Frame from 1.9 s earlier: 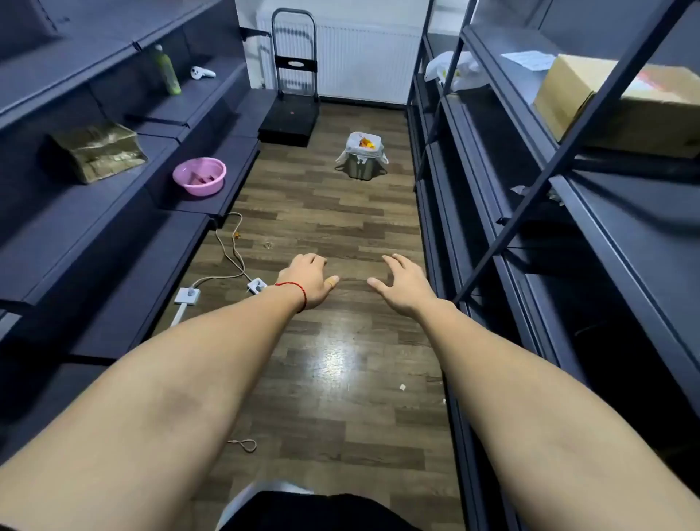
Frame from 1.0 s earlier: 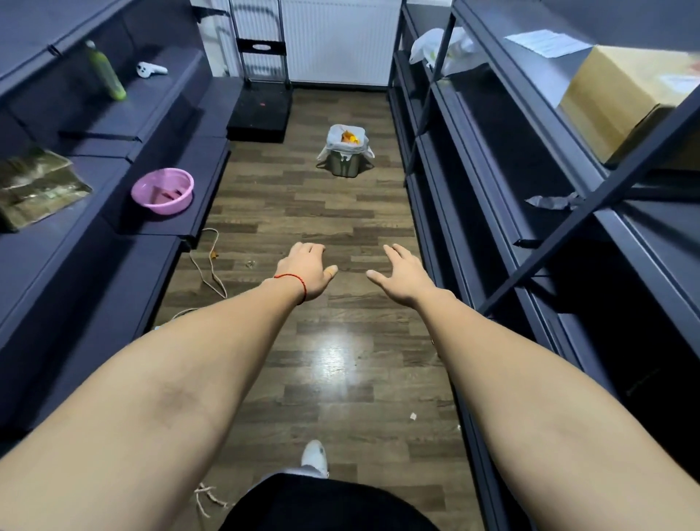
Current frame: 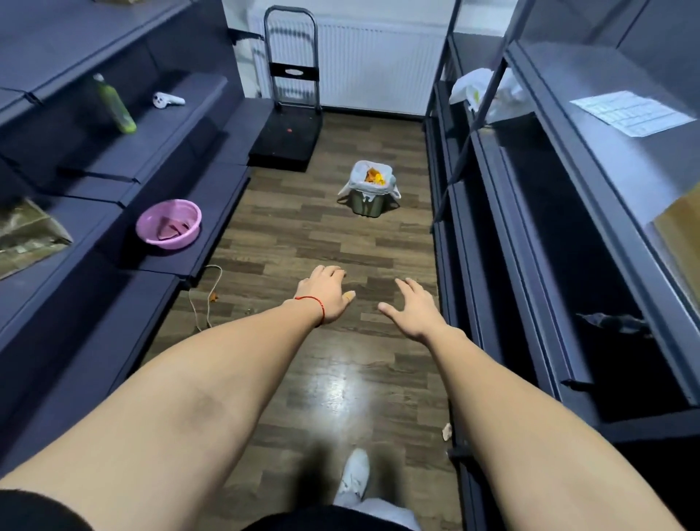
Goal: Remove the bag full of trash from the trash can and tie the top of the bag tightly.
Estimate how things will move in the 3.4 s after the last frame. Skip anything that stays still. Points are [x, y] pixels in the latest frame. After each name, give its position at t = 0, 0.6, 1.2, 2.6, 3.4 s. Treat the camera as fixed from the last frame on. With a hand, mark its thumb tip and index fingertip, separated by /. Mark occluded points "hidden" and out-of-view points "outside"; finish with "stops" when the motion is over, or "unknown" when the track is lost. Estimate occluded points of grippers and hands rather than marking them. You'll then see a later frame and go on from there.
left hand: [353, 291]/[343, 274] [371, 230]/[361, 217] [354, 171]/[347, 164] [376, 110]/[369, 104] [365, 88]/[363, 84]
right hand: [380, 302]/[399, 278] [395, 243]/[408, 227] [373, 178]/[387, 168] [390, 116]/[397, 111] [375, 87]/[383, 85]

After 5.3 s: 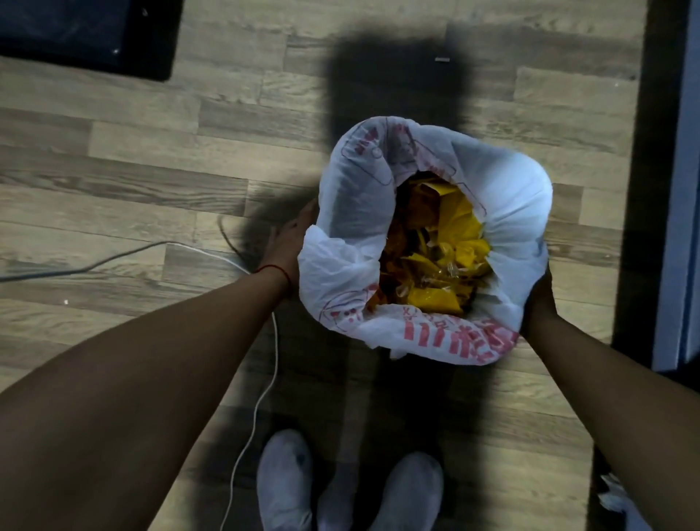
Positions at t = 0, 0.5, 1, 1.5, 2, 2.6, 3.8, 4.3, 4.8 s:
white plastic trash bag with red print: hidden [425, 242] [439, 248] [516, 225] [554, 290] outside outside [549, 268] [536, 264]

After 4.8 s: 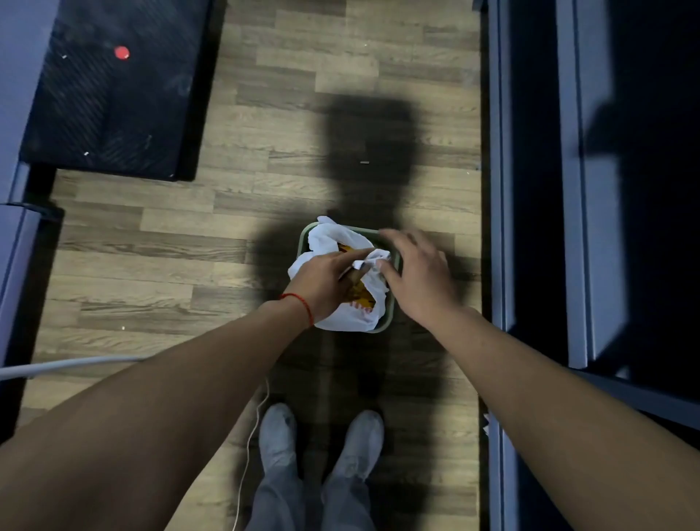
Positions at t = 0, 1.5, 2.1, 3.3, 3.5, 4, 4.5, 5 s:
left hand: [364, 261]/[374, 245] [336, 252]/[332, 240] [334, 253]/[331, 253] [288, 277]/[286, 274] [277, 290]/[276, 281] [296, 269]/[285, 271] [278, 276]/[273, 250] [271, 284]/[266, 259]
right hand: [382, 257]/[381, 232] [350, 249]/[337, 237] [343, 257]/[335, 249] [419, 273]/[426, 274] [427, 285]/[435, 286] [418, 271]/[423, 282] [434, 285]/[446, 270] [455, 301]/[468, 282]

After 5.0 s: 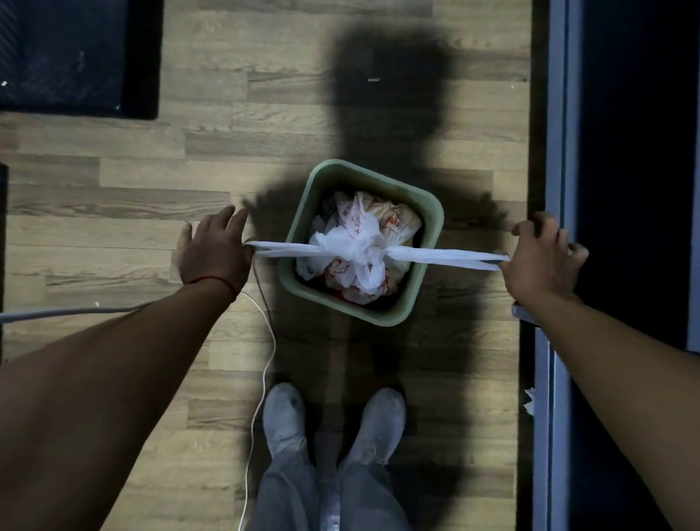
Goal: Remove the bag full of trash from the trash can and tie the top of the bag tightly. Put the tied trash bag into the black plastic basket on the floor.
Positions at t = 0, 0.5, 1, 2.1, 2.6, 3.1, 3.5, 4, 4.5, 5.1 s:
white plastic trash bag with red print: [360, 247] [363, 248] [365, 248] [358, 252] [358, 252] [356, 260] [347, 264] hidden hidden hidden
left hand: [250, 245]/[240, 211] [248, 237]/[245, 204] [261, 238]/[256, 228] [361, 256]/[371, 278] [355, 258]/[353, 255] [316, 256]/[303, 235] [262, 253]/[243, 219] unknown
right hand: [504, 259]/[523, 230] [510, 264]/[526, 234] [509, 252]/[502, 236] [370, 273]/[376, 258] [371, 259]/[375, 244] [380, 232]/[422, 157] [442, 188]/outside unknown

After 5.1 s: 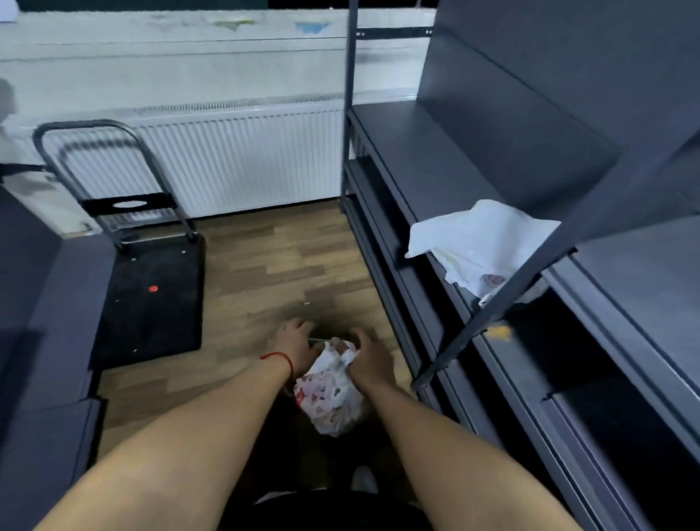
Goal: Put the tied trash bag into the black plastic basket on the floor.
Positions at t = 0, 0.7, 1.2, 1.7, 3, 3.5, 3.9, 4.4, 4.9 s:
white plastic trash bag with red print: [329, 389] [370, 471] outside outside hidden hidden hidden hidden hidden
left hand: [322, 344]/[313, 328] [397, 420]/[391, 399] outside/[492, 515] outside unknown
right hand: [337, 347]/[351, 334] [418, 410]/[433, 423] outside outside unknown

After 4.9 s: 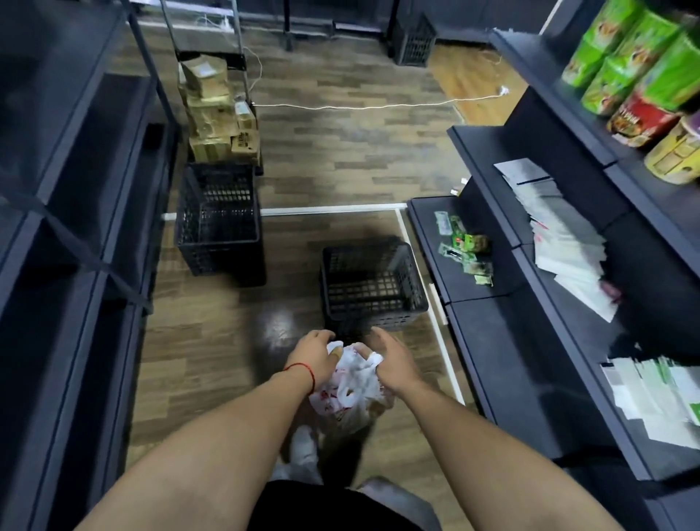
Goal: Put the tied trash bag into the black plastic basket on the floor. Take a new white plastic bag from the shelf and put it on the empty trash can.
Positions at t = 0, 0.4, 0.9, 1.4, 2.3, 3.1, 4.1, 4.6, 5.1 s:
white plastic trash bag with red print: [349, 386] [363, 311] [367, 233] [351, 246] [350, 214] hidden hidden hidden hidden
left hand: [339, 345]/[331, 333] [356, 289]/[353, 278] [359, 245]/[353, 240] [347, 256]/[342, 262] [310, 232]/[302, 236] [252, 367]/[226, 379] outside outside outside
right hand: [361, 348]/[372, 328] [370, 273]/[378, 263] [366, 229]/[369, 231] [352, 265]/[352, 263] [325, 220]/[327, 215] [242, 329]/[213, 327] outside outside outside

